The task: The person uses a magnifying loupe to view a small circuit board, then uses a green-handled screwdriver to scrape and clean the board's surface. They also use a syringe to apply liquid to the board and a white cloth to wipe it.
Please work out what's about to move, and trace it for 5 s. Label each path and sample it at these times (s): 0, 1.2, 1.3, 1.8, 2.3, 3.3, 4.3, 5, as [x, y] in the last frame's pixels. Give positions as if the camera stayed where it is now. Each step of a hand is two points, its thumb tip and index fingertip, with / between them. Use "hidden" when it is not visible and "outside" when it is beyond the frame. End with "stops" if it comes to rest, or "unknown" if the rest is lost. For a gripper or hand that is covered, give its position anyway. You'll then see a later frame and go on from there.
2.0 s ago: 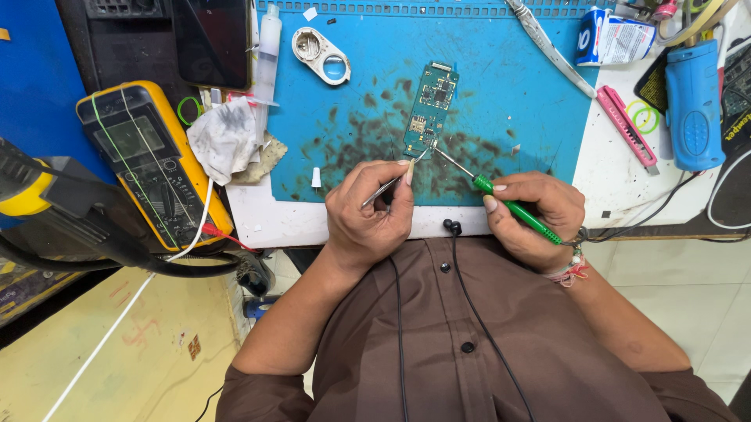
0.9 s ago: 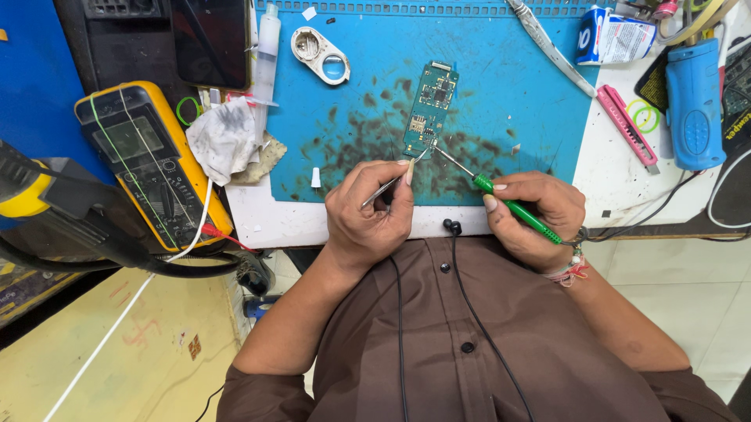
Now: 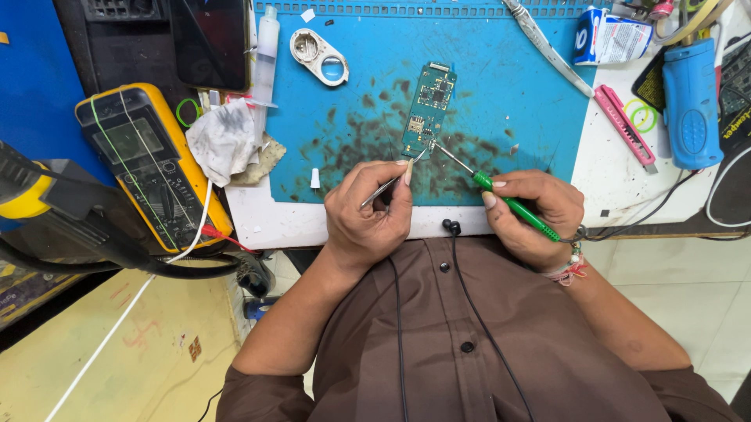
small green circuit board: [427, 111] [427, 111] [427, 111] [427, 111] [427, 111] [427, 100] [419, 89] [419, 89]
green-handled soldering iron (screwdriver-like tool): [492, 188] [493, 187] [492, 190] [493, 190] [498, 192] [467, 111] [483, 175] [472, 181]
curved metal tweezers: [392, 182] [391, 182] [390, 181] [393, 179] [396, 184] [374, 179] [379, 165] [375, 163]
left hand: [403, 179]/[401, 162] [402, 180]/[400, 163] [401, 180]/[399, 163] [405, 177]/[403, 164] [402, 185]/[403, 171] [389, 175]/[381, 161] [391, 160]/[387, 148] [390, 159]/[384, 149]
right hand: [491, 196]/[500, 187] [492, 196]/[502, 188] [492, 196]/[501, 189] [497, 197]/[506, 188] [497, 199]/[502, 192] [434, 153]/[448, 107] [484, 188]/[491, 174] [479, 206]/[470, 193]

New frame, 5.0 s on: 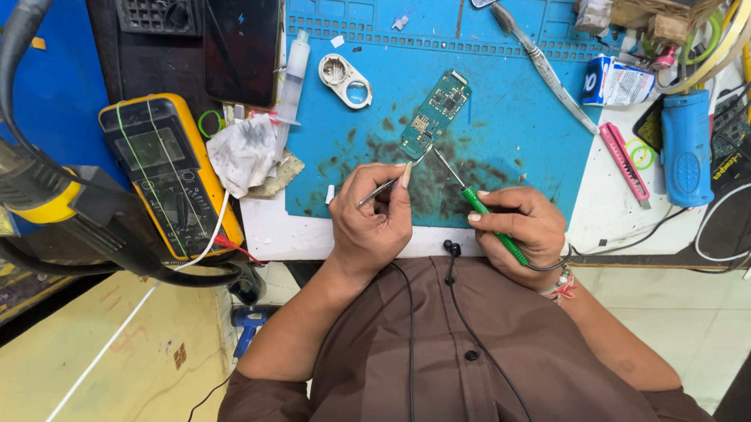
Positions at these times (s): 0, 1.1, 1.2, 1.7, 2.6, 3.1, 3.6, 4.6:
right hand: [482, 227]/[476, 215] [485, 211]/[492, 199] [486, 210]/[494, 198] [486, 211]/[493, 199] [482, 209]/[491, 197] [482, 212]/[489, 202] [473, 227]/[473, 212] [478, 229]/[466, 211]

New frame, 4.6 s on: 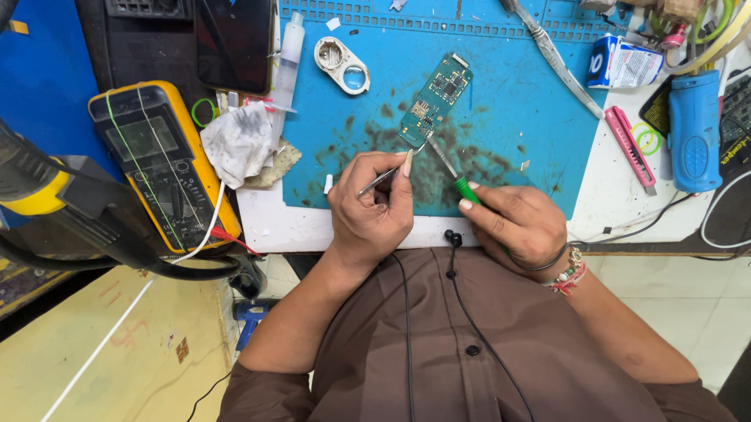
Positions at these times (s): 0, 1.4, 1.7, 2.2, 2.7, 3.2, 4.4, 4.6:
right hand: [479, 217]/[466, 199] [477, 219]/[465, 202] [483, 205]/[484, 188] [480, 203]/[488, 182] [480, 205]/[486, 184] [478, 205]/[485, 184] [479, 213]/[468, 200] [480, 212]/[469, 199]

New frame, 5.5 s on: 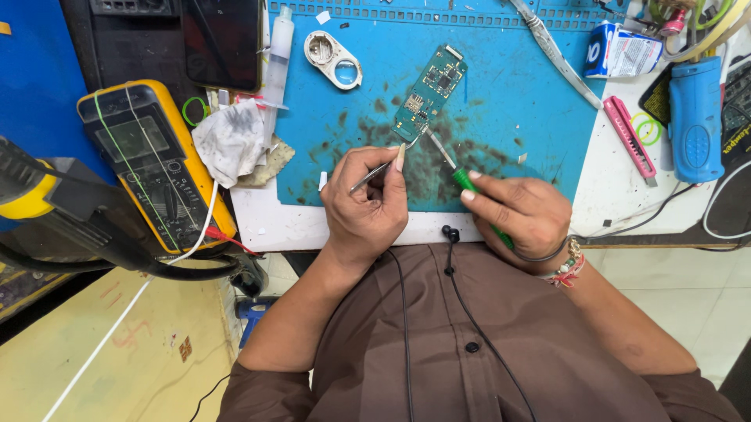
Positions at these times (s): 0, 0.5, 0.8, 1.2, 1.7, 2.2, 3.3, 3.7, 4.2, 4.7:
green-handled soldering iron (screwdriver-like tool): [468, 185] [469, 186] [468, 188] [470, 187] [508, 174] [524, 182] [561, 168] [497, 175] [488, 174] [489, 172]
right hand: [477, 210]/[464, 196] [479, 210]/[466, 195] [479, 209]/[466, 196] [481, 206]/[468, 192] [510, 186]/[517, 170] [534, 186]/[534, 171] [601, 174]/[572, 167] [498, 180]/[505, 164] [489, 182]/[497, 167] [488, 180]/[497, 166]

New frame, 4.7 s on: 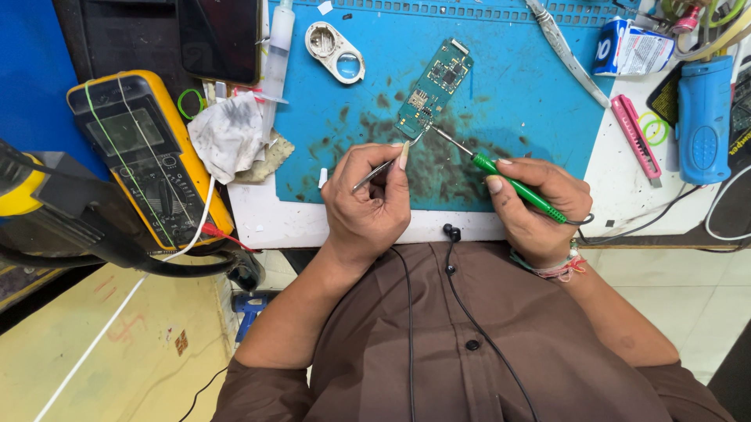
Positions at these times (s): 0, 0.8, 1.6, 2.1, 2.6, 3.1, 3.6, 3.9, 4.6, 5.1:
green-handled soldering iron (screwdriver-like tool): [495, 170] [517, 149] [419, 162] [476, 182] [536, 149] [497, 155] [488, 160] [487, 164] stops
curved metal tweezers: [390, 163] [395, 173] [427, 205] [454, 211] [357, 164] [377, 158] stops
left hand: [400, 160]/[396, 148] [407, 169]/[404, 160] [453, 194]/[463, 176] [481, 213]/[481, 195] [379, 162]/[367, 129] [393, 152]/[389, 133] [393, 152]/[390, 136] unknown
right hand: [494, 179]/[504, 164] [580, 193]/[546, 155] [498, 216]/[487, 198] [484, 215]/[494, 166] [560, 175]/[561, 167] [505, 169]/[509, 153] [493, 169]/[500, 153] [492, 171]/[499, 156] [492, 169]/[497, 155] [488, 173]/[495, 162]

